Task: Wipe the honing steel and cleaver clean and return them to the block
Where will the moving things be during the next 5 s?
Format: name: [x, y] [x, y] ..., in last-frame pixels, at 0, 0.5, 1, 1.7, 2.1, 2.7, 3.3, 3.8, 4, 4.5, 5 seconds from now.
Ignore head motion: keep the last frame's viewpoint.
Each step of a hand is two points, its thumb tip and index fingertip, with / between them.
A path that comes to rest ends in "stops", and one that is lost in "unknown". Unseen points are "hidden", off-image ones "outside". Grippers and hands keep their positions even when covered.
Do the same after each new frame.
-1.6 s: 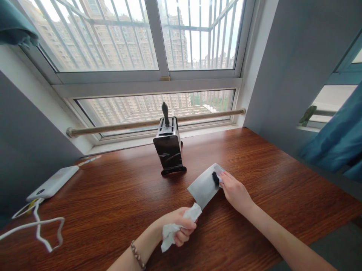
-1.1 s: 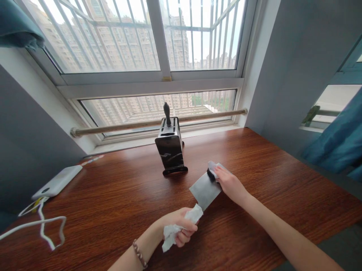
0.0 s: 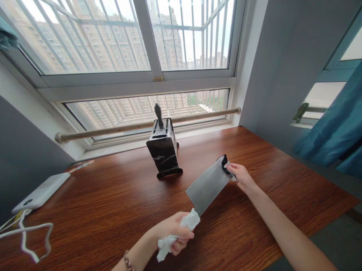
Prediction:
steel cleaver with tissue-wrapped handle: [203, 193] [195, 185] [196, 186] [200, 188] [202, 188] [210, 195] [210, 191] [210, 191] [207, 198] [213, 189] [204, 204]
black and white cloth: [227, 166] [213, 183] [208, 196] [224, 171] [226, 169] [217, 187] [205, 214] [208, 214] [218, 199] [204, 202] [206, 195]
left hand: [193, 238]/[189, 225] [195, 226]/[188, 218] [194, 227]/[189, 219] [188, 217]/[195, 228] [186, 210]/[197, 234] [192, 225]/[197, 214] [194, 224]/[195, 217] [193, 225]/[195, 217] stops
right hand: [225, 165]/[224, 167] [214, 177]/[211, 177] [209, 189]/[205, 185] [226, 166]/[227, 165] [227, 167]/[227, 164] unknown

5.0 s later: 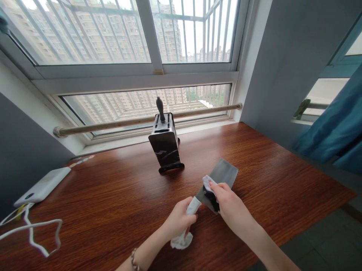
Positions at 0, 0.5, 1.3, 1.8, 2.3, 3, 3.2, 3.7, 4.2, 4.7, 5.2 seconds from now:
steel cleaver with tissue-wrapped handle: [207, 197] [210, 196] [214, 197] [214, 195] [213, 191] [213, 186] [211, 185] [208, 187] [211, 191] stops
black and white cloth: [209, 189] [212, 181] [223, 168] [233, 169] [249, 168] [201, 200] [200, 201] [233, 193] [225, 167] [229, 169] [233, 170]
right hand: [220, 200]/[207, 186] [222, 192]/[210, 181] [232, 172]/[221, 164] [240, 171]/[233, 167] [254, 170]/[249, 164] [212, 212]/[200, 204] [209, 211]/[201, 205] [242, 196]/[230, 193] [232, 176]/[221, 170] [238, 178]/[225, 170] [241, 177]/[230, 170]

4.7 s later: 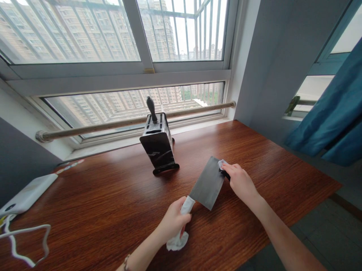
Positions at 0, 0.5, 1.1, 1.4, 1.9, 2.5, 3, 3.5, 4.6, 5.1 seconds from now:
steel cleaver with tissue-wrapped handle: [205, 190] [207, 190] [205, 190] [200, 181] [201, 187] [201, 192] [201, 184] [192, 182] [205, 192] [208, 197]
black and white cloth: [223, 168] [227, 168] [231, 168] [235, 172] [225, 165] [216, 167] [187, 198] [202, 187] [240, 175] [221, 186]
left hand: [190, 218]/[191, 210] [189, 219]/[191, 212] [189, 219]/[192, 210] [189, 213]/[189, 205] [182, 227]/[191, 225] [187, 235]/[190, 230] [187, 232]/[194, 226] [176, 226]/[189, 220] [183, 236]/[190, 233] [183, 241]/[191, 236]
right hand: [232, 176]/[219, 169] [235, 175]/[224, 168] [239, 171]/[229, 165] [241, 171]/[234, 164] [233, 178]/[228, 165] [219, 176]/[211, 165] [192, 213]/[186, 207] [213, 197]/[201, 188] [237, 167]/[233, 164] unknown

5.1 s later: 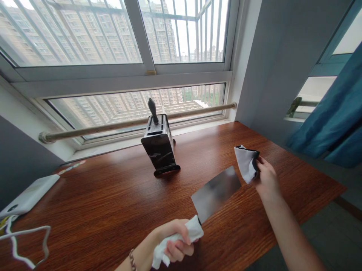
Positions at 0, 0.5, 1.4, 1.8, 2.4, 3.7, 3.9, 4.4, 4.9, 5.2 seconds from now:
steel cleaver with tissue-wrapped handle: [209, 199] [200, 182] [204, 192] [208, 196] [207, 191] [210, 198] [216, 187] [209, 201] [214, 205] [215, 206]
black and white cloth: [223, 188] [198, 201] [213, 217] [238, 184] [262, 177] [213, 173] [203, 195] [198, 191] [225, 176] [229, 175]
left hand: [185, 244]/[192, 238] [179, 230]/[186, 228] [186, 241]/[194, 235] [188, 248]/[193, 236] [182, 218]/[185, 212] [193, 215]/[189, 215] [193, 215]/[188, 215] [193, 215]/[188, 216] [194, 218]/[190, 216] [195, 219]/[190, 217]

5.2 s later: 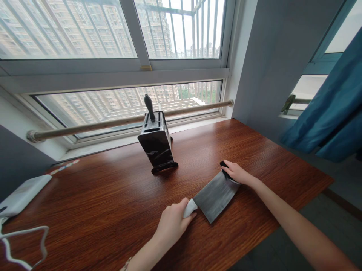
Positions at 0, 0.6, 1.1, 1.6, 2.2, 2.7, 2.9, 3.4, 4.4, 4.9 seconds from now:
steel cleaver with tissue-wrapped handle: [212, 201] [210, 197] [207, 192] [204, 184] [202, 185] [201, 184] [202, 184] [205, 187] [198, 180] [185, 176]
black and white cloth: [226, 171] [239, 181] [250, 177] [195, 193] [208, 207] [221, 206] [215, 212] [231, 185] [230, 172] [227, 199]
left hand: [193, 213]/[188, 212] [193, 212]/[188, 211] [192, 209]/[186, 209] [186, 209]/[184, 210] [190, 204]/[186, 208] [190, 204]/[187, 208] [190, 205]/[187, 208] [189, 206]/[185, 210] [170, 197]/[171, 187] unknown
right hand: [222, 167]/[224, 169] [231, 171]/[233, 175] [249, 165]/[247, 164] [196, 203]/[191, 196] [213, 207]/[205, 207] [222, 190]/[218, 190] [210, 198]/[209, 195] [227, 175]/[227, 173] [225, 165]/[222, 160] [225, 196]/[222, 199]

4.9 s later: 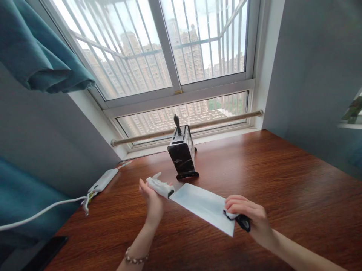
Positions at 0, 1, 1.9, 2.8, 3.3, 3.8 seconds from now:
steel cleaver with tissue-wrapped handle: [200, 185] [155, 164] [146, 114] [155, 115] [167, 115] [169, 118]
black and white cloth: [238, 218] [233, 207] [232, 205] [232, 204] [234, 200] [234, 199]
right hand: [237, 214]/[232, 216] [231, 203]/[228, 196] [230, 201]/[227, 195] [232, 200]/[227, 194] [232, 195]/[228, 189] [231, 195]/[228, 189]

